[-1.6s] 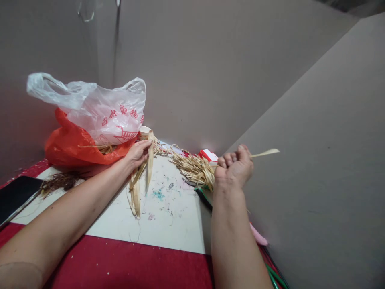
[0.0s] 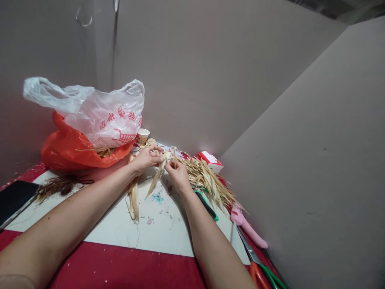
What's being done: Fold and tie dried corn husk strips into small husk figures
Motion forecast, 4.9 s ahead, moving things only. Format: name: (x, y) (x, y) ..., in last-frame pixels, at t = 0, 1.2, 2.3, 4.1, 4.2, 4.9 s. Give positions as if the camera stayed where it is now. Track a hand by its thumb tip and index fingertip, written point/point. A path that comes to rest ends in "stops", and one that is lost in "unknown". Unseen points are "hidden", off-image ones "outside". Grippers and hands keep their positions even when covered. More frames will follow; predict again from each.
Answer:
tapered dried corn husk: (158, 174) (161, 170) (161, 174) (154, 151) (151, 155) (141, 168)
small bunch of torn husk strips: (174, 165) (180, 170) (177, 169) (275, 155) (267, 150) (240, 131)
left hand: (165, 161)/(162, 152) (163, 159)/(162, 151) (164, 167)/(164, 156) (162, 152)/(158, 143) (167, 157)/(163, 145) (146, 143)/(143, 139)
right hand: (164, 165)/(168, 169) (174, 154)/(175, 158) (164, 165)/(170, 168) (259, 151)/(261, 150) unknown

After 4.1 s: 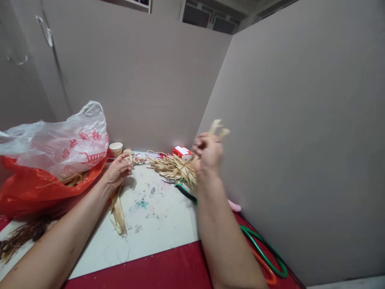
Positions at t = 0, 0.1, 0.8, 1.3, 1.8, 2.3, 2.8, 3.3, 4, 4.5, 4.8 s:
tapered dried corn husk: (125, 165) (124, 170) (118, 184) (118, 184) (128, 184) (138, 173) (195, 144) (153, 182) (144, 198) (144, 198) (147, 196)
small bunch of torn husk strips: (211, 140) (206, 138) (189, 127) hidden hidden hidden hidden hidden hidden hidden hidden
left hand: (133, 163)/(129, 156) (137, 166)/(133, 156) (117, 160)/(114, 157) (112, 161)/(111, 159) (119, 160)/(118, 161) (139, 166)/(139, 176) (141, 173)/(137, 178) (129, 156)/(138, 170) (133, 165)/(139, 170) (136, 170)/(129, 179) unknown

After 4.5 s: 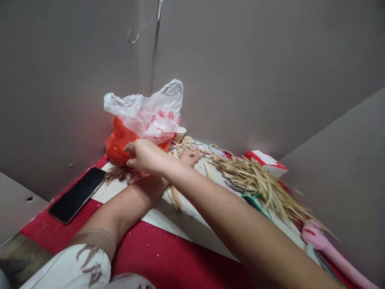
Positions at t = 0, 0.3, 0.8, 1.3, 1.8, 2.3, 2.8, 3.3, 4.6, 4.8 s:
tapered dried corn husk: (208, 172) (210, 177) (214, 185) (199, 174) (209, 175) (210, 171) (209, 166) (209, 169) (207, 174) (206, 177)
right hand: (128, 155)/(132, 157) (138, 153)/(145, 156) (211, 174)/(218, 179) (199, 167)/(204, 170) (207, 163)/(207, 167) (211, 160)/(206, 164) (209, 161)/(208, 164) (205, 164)/(211, 160) (209, 161)/(208, 164) (205, 163)/(206, 165)

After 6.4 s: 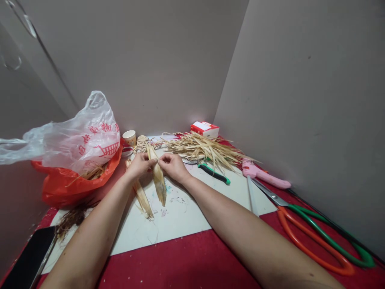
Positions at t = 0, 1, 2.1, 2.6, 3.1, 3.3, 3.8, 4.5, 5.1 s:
tapered dried corn husk: (158, 174) (150, 162) (160, 167) (163, 169) (154, 163) (153, 162) (155, 163) (159, 171) (159, 172)
pair of torn husk strips: hidden (241, 105) (172, 157) (174, 159) (209, 127) (238, 101) hidden hidden hidden
left hand: (161, 162)/(157, 162) (145, 151)/(144, 151) (160, 162)/(159, 152) (162, 163)/(160, 153) (149, 156)/(145, 152) (146, 155)/(143, 152) (153, 157)/(153, 151) (159, 161)/(155, 161) (161, 164)/(156, 165)
right hand: (158, 162)/(160, 165) (217, 103)/(226, 108) (159, 160)/(163, 163) (166, 159)/(167, 162) unknown

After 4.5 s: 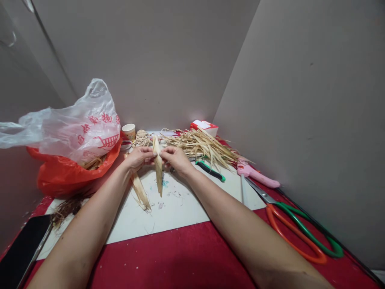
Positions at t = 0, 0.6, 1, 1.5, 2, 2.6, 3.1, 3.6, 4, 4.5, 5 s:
tapered dried corn husk: (158, 165) (158, 166) (159, 162) (139, 145) (157, 155) (162, 163) (163, 163) (163, 165) (162, 162) (138, 147) (159, 154)
narrow torn husk strip: hidden hidden hidden (175, 132) (215, 139) hidden hidden hidden hidden hidden hidden
thin torn husk strip: hidden hidden hidden hidden hidden hidden hidden hidden hidden (201, 118) (167, 153)
left hand: (159, 155)/(154, 155) (161, 158)/(155, 158) (158, 152)/(153, 153) (139, 144)/(138, 144) (152, 149)/(152, 148) (162, 156)/(158, 153) (163, 159)/(161, 155) (162, 160)/(160, 152) (159, 153)/(156, 145) (143, 146)/(141, 140) (161, 151)/(154, 142)
right hand: (159, 155)/(161, 156) (159, 157)/(162, 159) (162, 152)/(165, 153) (175, 133)/(179, 135) (213, 130)/(213, 126) (161, 157)/(162, 159) (160, 158)/(164, 158) (160, 157)/(164, 159) (165, 153)/(168, 154) (197, 120)/(204, 128) (157, 148)/(160, 149)

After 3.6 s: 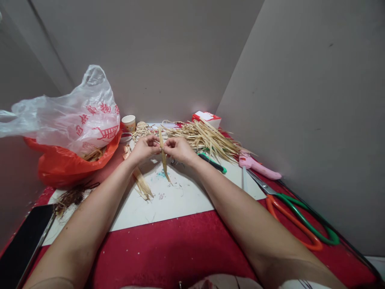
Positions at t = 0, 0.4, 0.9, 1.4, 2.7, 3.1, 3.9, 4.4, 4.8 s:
tapered dried corn husk: (164, 157) (163, 154) (138, 139) (160, 145) hidden hidden hidden hidden hidden
wide pale corn husk: hidden hidden hidden hidden (137, 179) (145, 175) (156, 158) (159, 161) (152, 166)
thin torn husk strip: hidden hidden (204, 107) (168, 145) hidden hidden hidden hidden hidden
left hand: (162, 151)/(161, 144) (159, 145)/(156, 136) (143, 137)/(141, 131) (162, 142)/(155, 133) (114, 127)/(118, 138) (124, 135)/(121, 132) (154, 143)/(153, 146) (154, 145)/(153, 143) (161, 148)/(158, 150)
right hand: (161, 149)/(164, 151) (166, 145)/(169, 145) (200, 109)/(207, 117) (158, 138)/(161, 140) (132, 168)/(140, 168) (142, 168)/(147, 169) (156, 152)/(159, 149) (158, 149)/(161, 150) (160, 144)/(162, 148)

